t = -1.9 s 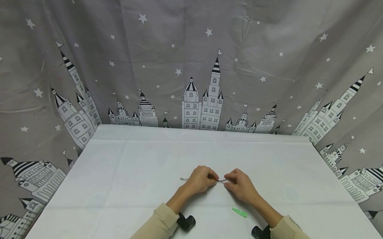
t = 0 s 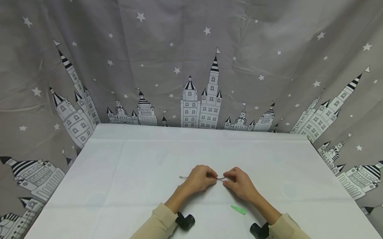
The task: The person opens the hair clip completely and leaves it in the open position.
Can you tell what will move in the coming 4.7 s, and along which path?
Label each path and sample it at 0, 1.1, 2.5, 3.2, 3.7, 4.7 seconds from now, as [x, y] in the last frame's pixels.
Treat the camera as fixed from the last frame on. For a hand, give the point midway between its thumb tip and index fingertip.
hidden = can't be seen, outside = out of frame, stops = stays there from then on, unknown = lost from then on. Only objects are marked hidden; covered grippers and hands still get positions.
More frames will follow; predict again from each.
left hand: [209, 178] [211, 178] [228, 205] stops
right hand: [216, 179] [221, 179] [236, 203] [236, 209] stops

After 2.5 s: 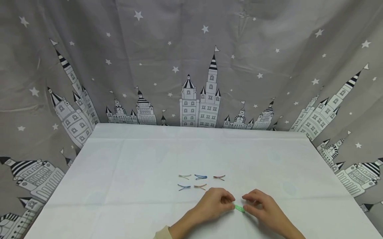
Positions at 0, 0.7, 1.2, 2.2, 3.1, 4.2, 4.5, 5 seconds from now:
green hair clip: [239, 208] [237, 207] [238, 208] [238, 208] [238, 207] [229, 196] [222, 193] [217, 192]
left hand: [227, 204] [225, 204] [225, 205] [225, 206] [225, 206] [217, 196] [211, 193] [206, 194]
right hand: [235, 202] [235, 207] [235, 210] [235, 210] [235, 209] [225, 199] [218, 194] [212, 193]

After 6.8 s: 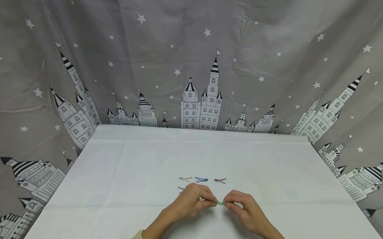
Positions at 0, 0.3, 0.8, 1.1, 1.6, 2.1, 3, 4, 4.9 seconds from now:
green hair clip: [221, 203] [220, 202] [221, 199] [221, 197] [222, 197] [222, 194] stops
left hand: [210, 204] [209, 203] [211, 201] [211, 199] [211, 197] [212, 193] [211, 191] stops
right hand: [216, 205] [215, 203] [216, 200] [218, 197] [219, 198] [220, 196] [219, 193] stops

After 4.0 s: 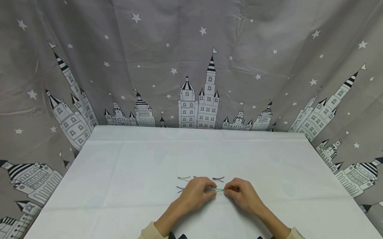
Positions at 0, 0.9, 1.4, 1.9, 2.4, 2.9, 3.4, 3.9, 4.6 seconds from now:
left hand: [209, 190] [208, 190] [207, 189] [206, 188] [200, 184] [189, 181] [186, 182] [188, 183] [189, 186]
right hand: [217, 191] [217, 191] [217, 190] [217, 190] [217, 188] [212, 185] [199, 182] [196, 182] [197, 188]

